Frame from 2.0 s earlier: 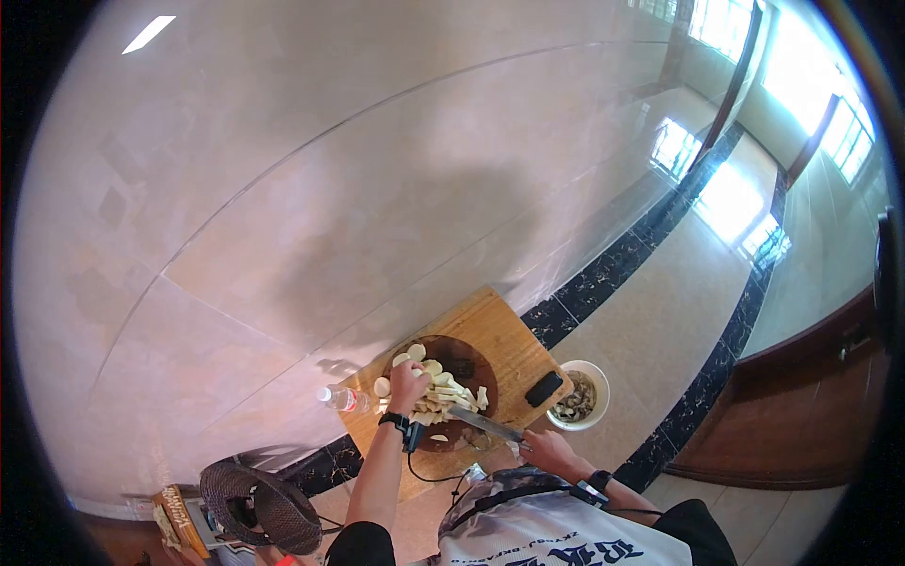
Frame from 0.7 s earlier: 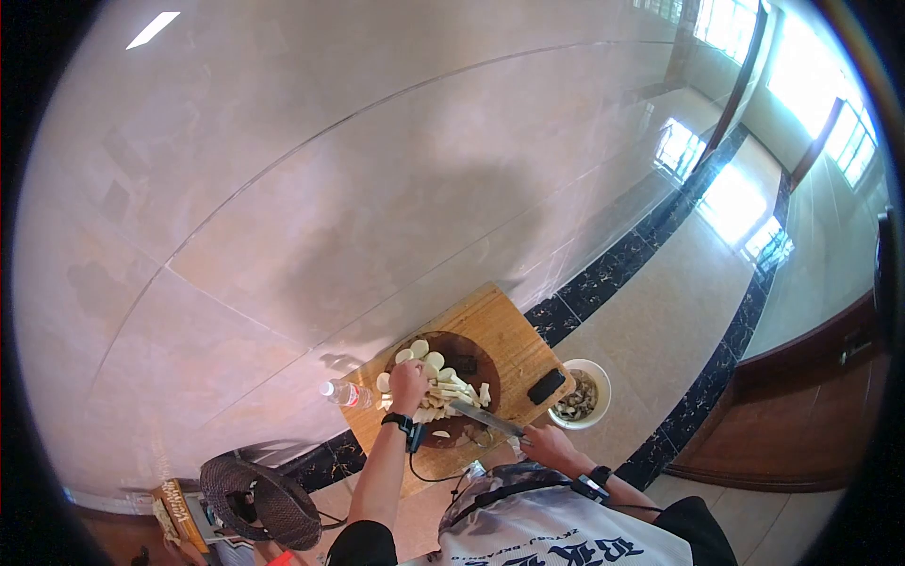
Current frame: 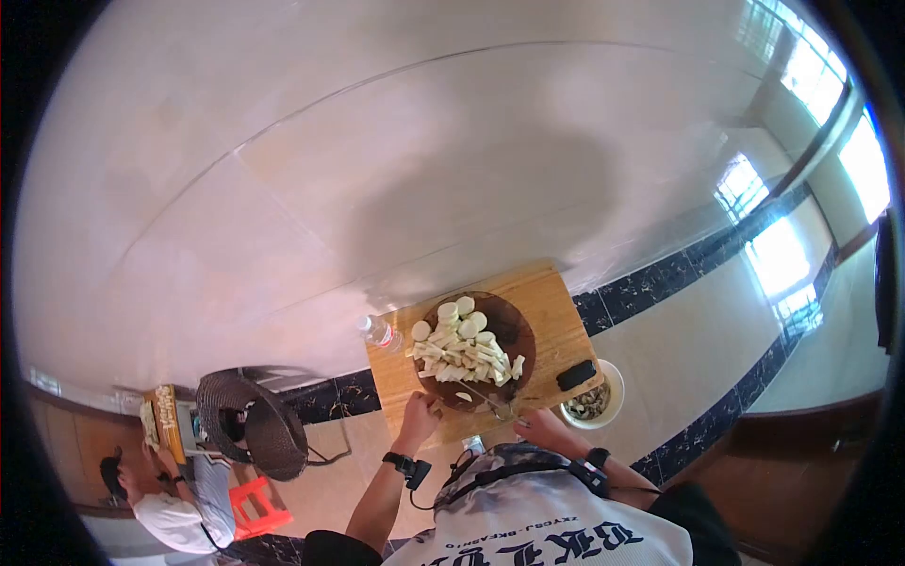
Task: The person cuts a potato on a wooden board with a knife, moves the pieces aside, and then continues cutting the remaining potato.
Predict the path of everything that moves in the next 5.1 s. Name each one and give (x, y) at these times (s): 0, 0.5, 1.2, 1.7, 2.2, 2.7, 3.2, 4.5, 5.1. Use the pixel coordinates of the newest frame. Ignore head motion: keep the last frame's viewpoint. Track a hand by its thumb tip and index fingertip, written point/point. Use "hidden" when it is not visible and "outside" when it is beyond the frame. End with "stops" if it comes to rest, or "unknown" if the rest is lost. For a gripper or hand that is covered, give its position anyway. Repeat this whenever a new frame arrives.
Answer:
steel cleaver: (491, 403) (478, 401) (480, 403) (483, 401) (476, 409) stops
left hand: (440, 412)/(439, 399) (440, 417)/(438, 407) (464, 418)/(460, 400) stops

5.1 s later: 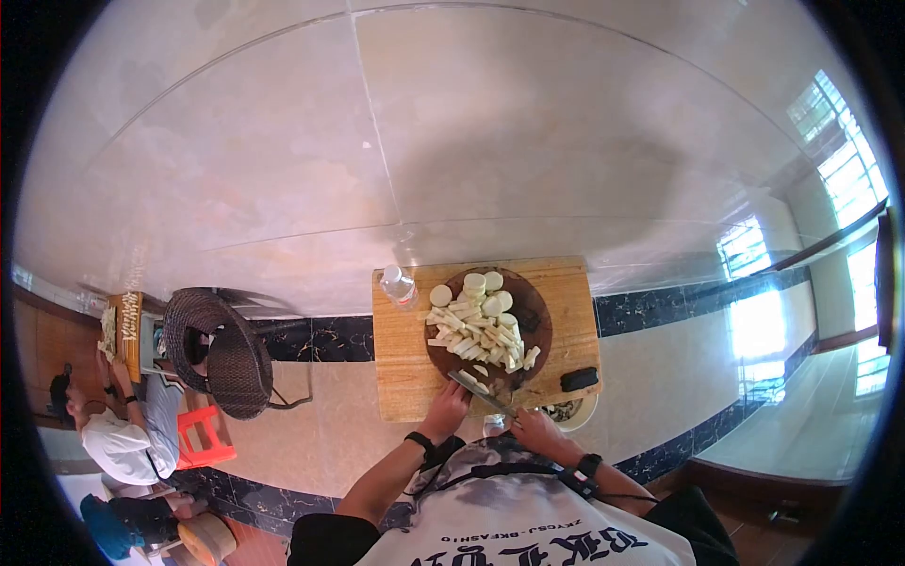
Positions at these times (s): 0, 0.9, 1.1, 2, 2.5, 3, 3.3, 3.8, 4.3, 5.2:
steel cleaver: (486, 396) (470, 386) (475, 388) (480, 396) (481, 397) (471, 388) (482, 388) (479, 393) (478, 392) (467, 385)
right hand: (511, 425)/(521, 420) (493, 412)/(500, 403) (499, 417)/(508, 410) (507, 423)/(514, 415) (506, 423)/(514, 417) (495, 415)/(502, 407) (508, 417)/(513, 413) (504, 424)/(510, 419) (501, 421)/(510, 416) (489, 415)/(498, 408)

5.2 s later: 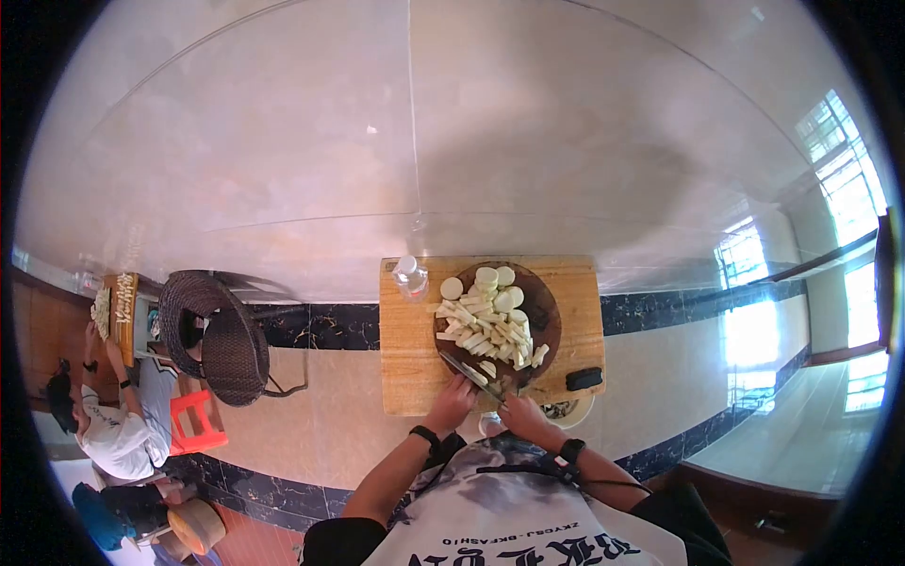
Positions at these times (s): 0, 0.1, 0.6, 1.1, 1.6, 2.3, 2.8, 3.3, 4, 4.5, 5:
steel cleaver: (477, 381) (478, 380) (486, 389) (486, 388) (487, 390) (482, 387) (492, 380) (484, 389) (492, 378) (505, 372) (548, 384)
peeled potato piece: (477, 378) (478, 377) (481, 379) (481, 379) (480, 380) (480, 380) (492, 376) (482, 384) (496, 371) (496, 349) hidden
left hand: (473, 396)/(474, 386) (474, 396)/(475, 385) (471, 397)/(475, 383) (472, 398)/(476, 384) (472, 398)/(474, 385) (473, 394)/(474, 383) (472, 397)/(476, 383) (472, 400)/(474, 387) (488, 414)/(492, 407) (508, 376)/(508, 358) (509, 305)/(508, 299)
right hand: (498, 412)/(507, 405) (502, 410)/(510, 405) (510, 418)/(516, 413) (509, 419)/(516, 413) (508, 420)/(515, 416) (500, 417)/(509, 413) (512, 413)/(518, 407) (505, 420)/(511, 414) (521, 409)/(529, 402) (527, 393)/(530, 390) (569, 418)/(576, 414)

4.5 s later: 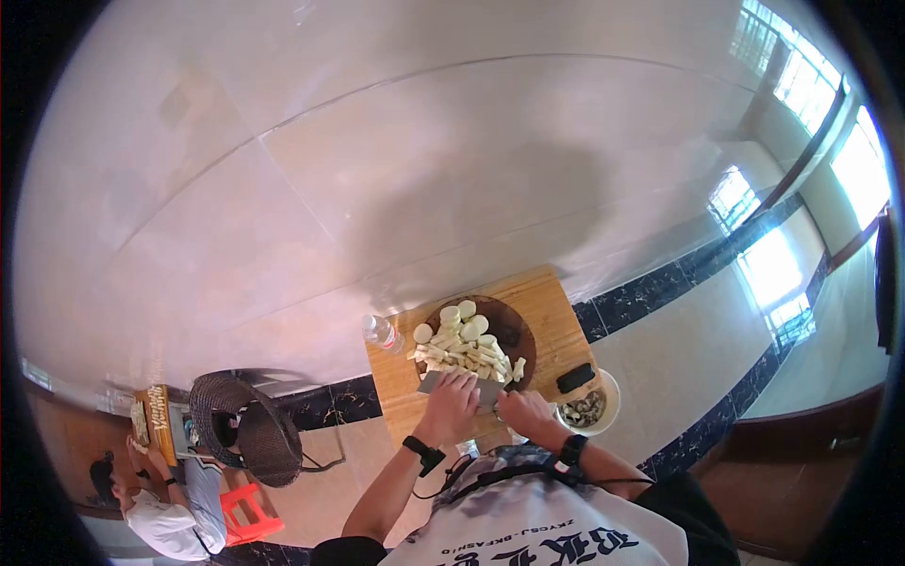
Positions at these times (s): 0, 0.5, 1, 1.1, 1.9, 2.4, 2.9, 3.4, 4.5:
steel cleaver: (478, 391) (521, 390) (555, 387) (547, 386) (475, 404) (472, 409) (467, 410) (466, 409) (461, 413)
peeled potato piece: hidden hidden hidden (467, 313) (450, 407) stops
left hand: (476, 392)/(474, 377) (465, 331)/(465, 327) (474, 329)/(472, 322) (471, 326)/(469, 319) (452, 407)/(443, 402) (444, 405)/(436, 398) (451, 420)/(453, 408) (451, 414)/(451, 402) (451, 425)/(450, 407)
right hand: (504, 404)/(508, 401) (551, 417)/(559, 411) (573, 420)/(582, 418) (567, 418)/(576, 414) (502, 427)/(510, 421) (495, 430)/(503, 427) (494, 431)/(504, 430) (491, 433)/(501, 430) (487, 436)/(493, 430)

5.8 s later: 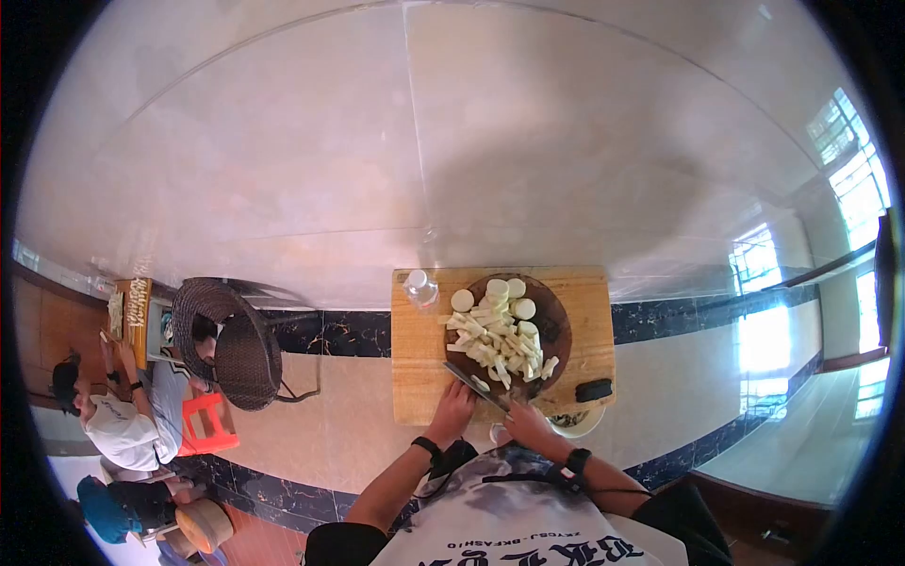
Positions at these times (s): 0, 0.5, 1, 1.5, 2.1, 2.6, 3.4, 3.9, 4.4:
peeled potato piece: (477, 385) (483, 382) (484, 382) (483, 383) (483, 379) (481, 385) (475, 381) (486, 380) (495, 369)
left hand: (472, 403)/(474, 390) (479, 397)/(481, 384) (478, 399)/(479, 386) (474, 402)/(477, 387) (474, 403)/(477, 388) (475, 404)/(477, 389) (475, 404)/(477, 392) (477, 408)/(481, 392) (510, 411)/(508, 398)
right hand: (505, 419)/(511, 410) (511, 426)/(518, 419) (514, 426)/(523, 423) (515, 425)/(521, 418) (513, 421)/(521, 414) (510, 427)/(518, 421) (496, 416)/(503, 410) (512, 425)/(521, 417) (522, 413)/(530, 407)

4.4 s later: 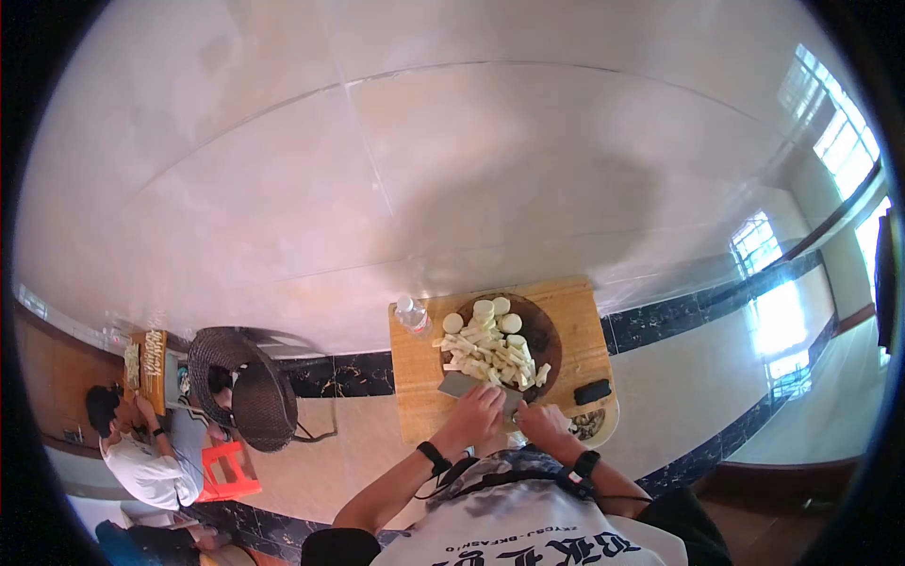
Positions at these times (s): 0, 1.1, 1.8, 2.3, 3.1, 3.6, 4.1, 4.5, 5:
steel cleaver: (489, 392) (574, 399) (549, 392) (536, 396) (531, 401) (527, 403) (535, 400) (493, 413) (493, 384)
peeled potato chunk: hidden hidden (490, 323) (470, 341) (462, 343) (462, 341) (465, 404) (433, 408) (427, 418)
left hand: (501, 413)/(498, 402) (515, 322)/(517, 315) (505, 333)/(493, 318) (481, 349)/(481, 339) (469, 349)/(466, 347) (468, 342)/(462, 338) (474, 412)/(473, 404) (442, 414)/(440, 406) (437, 424)/(436, 415)
right hand: (518, 417)/(524, 411) (585, 435)/(592, 432) (568, 428)/(574, 421) (558, 429)/(566, 424) (551, 434)/(561, 429) (551, 431)/(557, 428) (549, 423)/(554, 423) (519, 435)/(525, 431) (515, 409)/(525, 407)

